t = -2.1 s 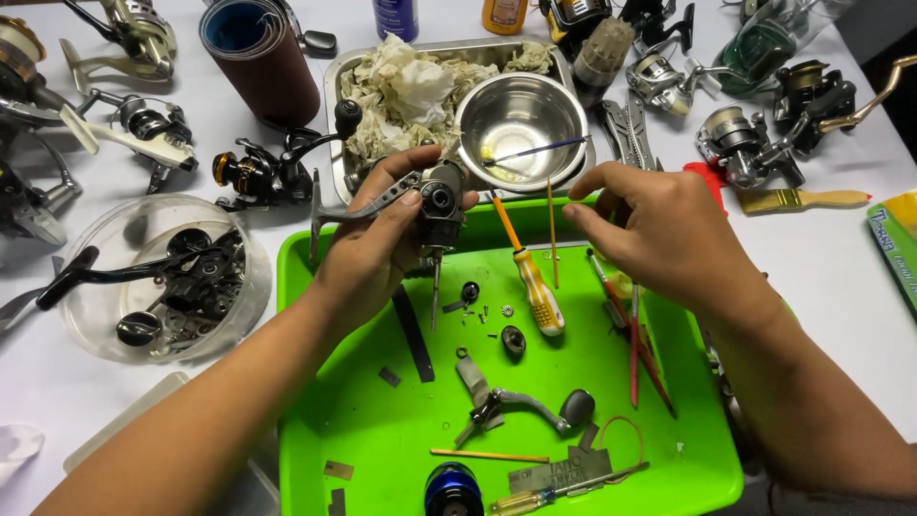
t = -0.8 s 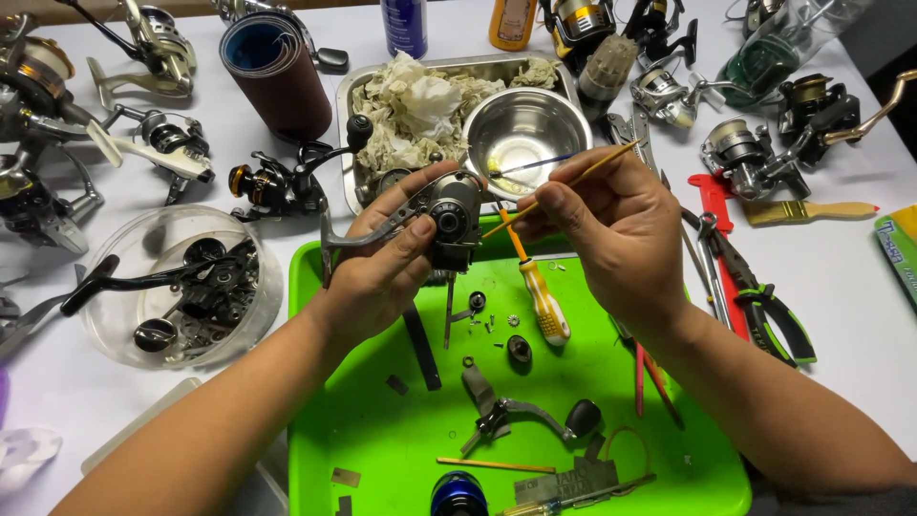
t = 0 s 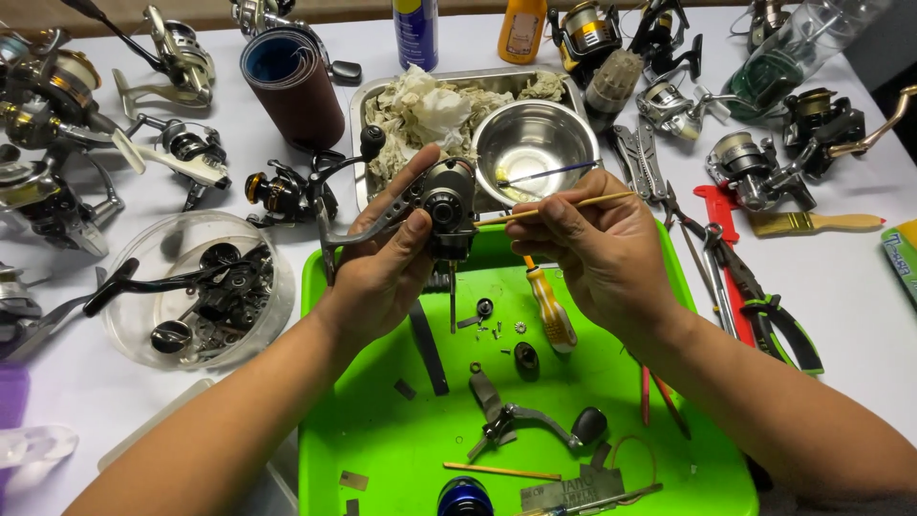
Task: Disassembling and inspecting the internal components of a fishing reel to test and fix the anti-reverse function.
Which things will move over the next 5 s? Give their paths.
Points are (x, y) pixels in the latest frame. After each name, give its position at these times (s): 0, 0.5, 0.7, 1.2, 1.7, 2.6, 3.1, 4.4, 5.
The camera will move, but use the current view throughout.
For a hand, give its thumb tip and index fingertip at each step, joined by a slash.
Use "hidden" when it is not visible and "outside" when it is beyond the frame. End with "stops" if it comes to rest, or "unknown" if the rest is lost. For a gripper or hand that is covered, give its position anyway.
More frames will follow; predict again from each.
grey fishing reel body: (443, 215) (441, 210) (442, 211) (435, 210) (428, 206) (463, 229) (466, 232) (471, 245) (469, 249)
thin wooden stick: (556, 208) (552, 213) (553, 215) (539, 233) (505, 229) (509, 227) (500, 248) (526, 223) (523, 224)
reel side cover plate: (446, 202) (444, 197) (445, 198) (438, 197) (429, 196) (470, 224) (472, 228) (478, 248) (477, 252)
left hand: (424, 219)/(429, 153) (422, 214)/(428, 148) (420, 219)/(427, 150) (411, 208)/(418, 153) (404, 204)/(414, 151) (448, 234)/(461, 175) (443, 227)/(459, 175) (455, 234)/(481, 194) (463, 238)/(487, 202)
right hand: (551, 207)/(554, 212) (549, 213)/(558, 218) (550, 215)/(561, 221) (535, 235)/(520, 219) (535, 249)/(517, 227) (508, 245)/(496, 242) (510, 248)/(499, 248) (531, 227)/(525, 214) (528, 226)/(529, 229)

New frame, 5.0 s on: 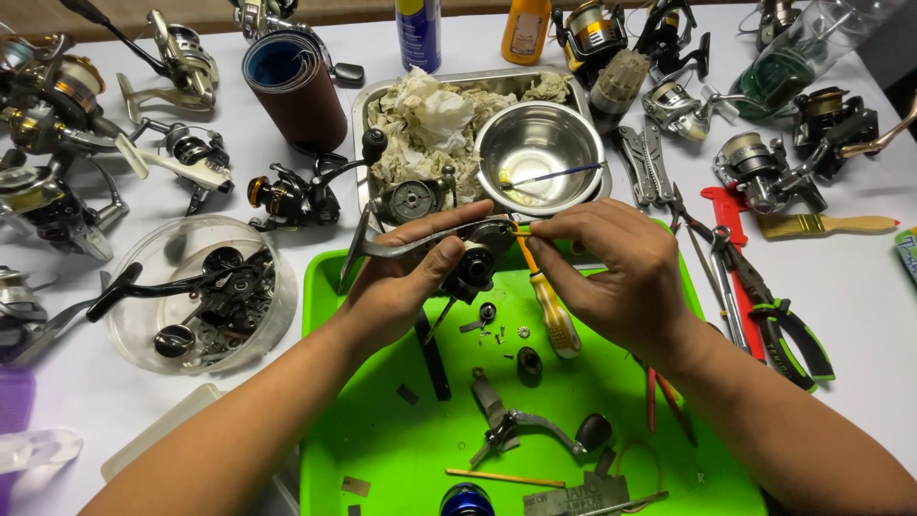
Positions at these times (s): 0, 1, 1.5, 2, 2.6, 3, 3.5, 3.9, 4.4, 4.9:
grey fishing reel body: (470, 255) (470, 255) (474, 263) (472, 266) (473, 263) (472, 263) (471, 267) (471, 267) (470, 269) (470, 276)
thin wooden stick: (524, 229) (525, 237) (514, 258) (524, 240) (521, 240) (520, 241) (516, 251) (517, 251) (515, 257) (520, 264)
reel side cover plate: (479, 258) (478, 261) (482, 269) (480, 273) (483, 270) (486, 267) (490, 272) (491, 271) (492, 274) (476, 290)
left hand: (464, 244)/(489, 207) (459, 239)/(486, 206) (472, 249)/(500, 221) (467, 252)/(498, 226) (471, 256)/(502, 222) (476, 265)/(503, 224) (482, 278)/(511, 244) (482, 278)/(510, 244) (483, 277)/(512, 249) (459, 238)/(502, 251)
right hand: (530, 231)/(531, 234) (530, 237)/(532, 235) (521, 254)/(523, 257) (535, 238)/(534, 240) (533, 236)/(534, 244) (532, 237)/(528, 242) (524, 243)/(526, 250) (524, 242)/(526, 250) (517, 257)/(523, 255) (506, 270)/(529, 262)

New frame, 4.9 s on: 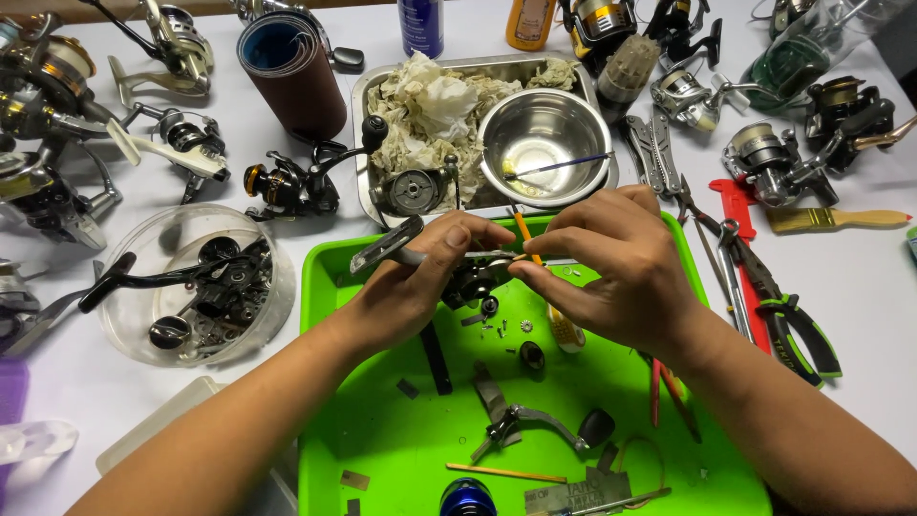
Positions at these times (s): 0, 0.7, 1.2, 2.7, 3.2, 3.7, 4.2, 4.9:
thin wooden stick: (524, 258) (516, 258) (516, 257) (501, 274) (501, 277) (541, 291) (534, 282) (516, 317)
left hand: (462, 231)/(506, 244) (463, 233)/(508, 253) (451, 221)/(501, 247) (467, 235)/(511, 251) (463, 226)/(513, 253) (485, 247)/(516, 249) (471, 229)/(520, 250) (458, 214)/(510, 244)
right hand: (510, 264)/(534, 256) (522, 252)/(530, 250) (525, 249)/(531, 254) (516, 273)/(514, 268) (504, 292)/(514, 269) (504, 281)/(505, 267) (506, 289)/(506, 265) (490, 328)/(480, 280)

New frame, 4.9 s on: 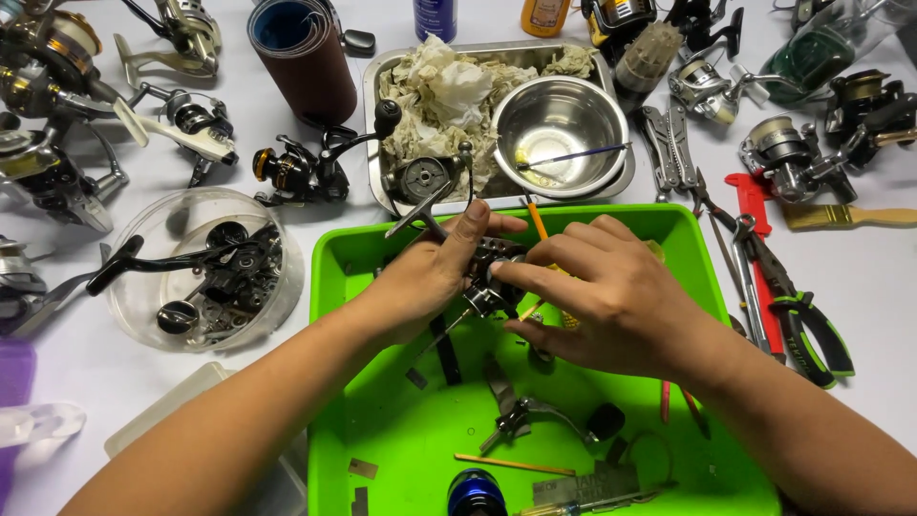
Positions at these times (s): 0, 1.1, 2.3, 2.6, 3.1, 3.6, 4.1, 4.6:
grey fishing reel body: (490, 275) (474, 237) (433, 190) (438, 195) (492, 269) (488, 311) (535, 288) (538, 277)
thin wooden stick: (533, 308) (652, 168) (494, 373) (521, 395) (575, 440) stops
reel side cover plate: (506, 290) (564, 185) (481, 397) stops
left hand: (477, 202)/(526, 235) (440, 174)/(488, 188) (378, 139)/(429, 132) (385, 144)/(438, 136) (467, 201)/(516, 186) (491, 225)/(549, 273) (508, 252)/(484, 292) (470, 239)/(475, 232)
right hand: (505, 320)/(497, 270) (599, 179)/(581, 145) (495, 386)/(449, 358) (562, 303)/(519, 276) (535, 330)/(493, 212) (526, 351)/(476, 295) (532, 314)/(511, 260) (528, 303)/(519, 249)

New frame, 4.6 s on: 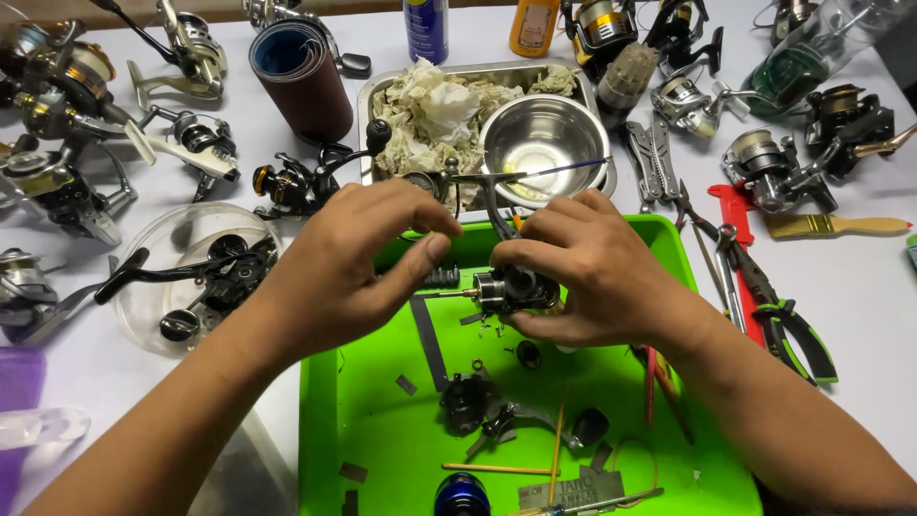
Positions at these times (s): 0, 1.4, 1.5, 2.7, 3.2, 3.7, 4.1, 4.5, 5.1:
grey fishing reel body: (517, 285) (510, 303) (511, 304) (511, 307) stops
left hand: (445, 249)/(450, 243) (456, 300)/(444, 303) (456, 299)/(446, 303) (456, 311)/(447, 304) (457, 300)/(444, 309) (459, 308)/(442, 314) stops
right hand: (509, 310)/(498, 258) (499, 330)/(494, 279) (499, 330)/(495, 278) (500, 333)/(494, 278) stops

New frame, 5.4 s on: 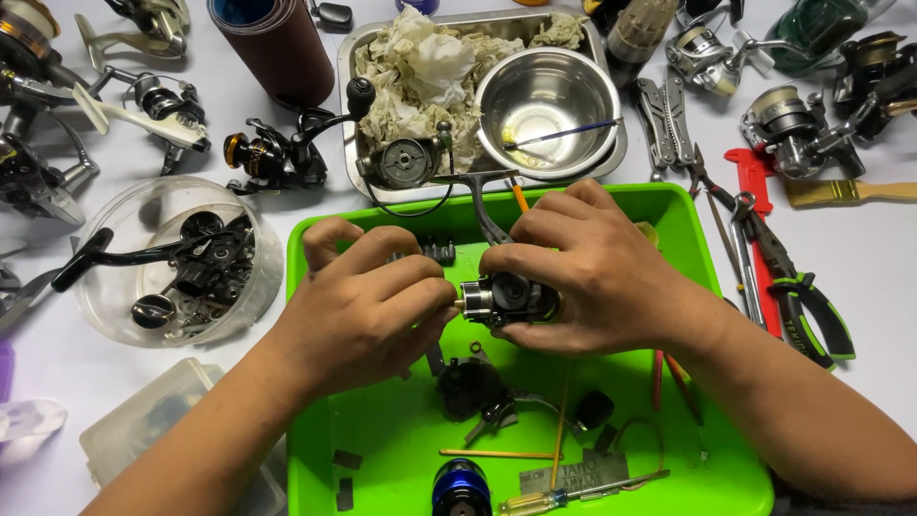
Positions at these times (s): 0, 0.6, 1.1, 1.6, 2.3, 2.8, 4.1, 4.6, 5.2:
grey fishing reel body: (512, 295) (510, 295) (510, 295) (509, 289) (503, 286) (514, 296) (533, 314) (538, 309) (540, 308)
left hand: (455, 299)/(441, 298) (450, 294)/(438, 298) (454, 301)/(437, 299) (453, 290)/(441, 291) (445, 288)/(433, 291) (454, 295)/(444, 292) (471, 314)/(461, 307) (477, 309)/(463, 308) (479, 307)/(468, 317)
right hand: (496, 322)/(490, 266) (495, 326)/(490, 264) (497, 327)/(490, 266) (496, 323)/(488, 261) (506, 344)/(473, 256) (526, 234)/(541, 200) (516, 256)/(498, 209) (513, 252)/(492, 213) (514, 252)/(487, 215)

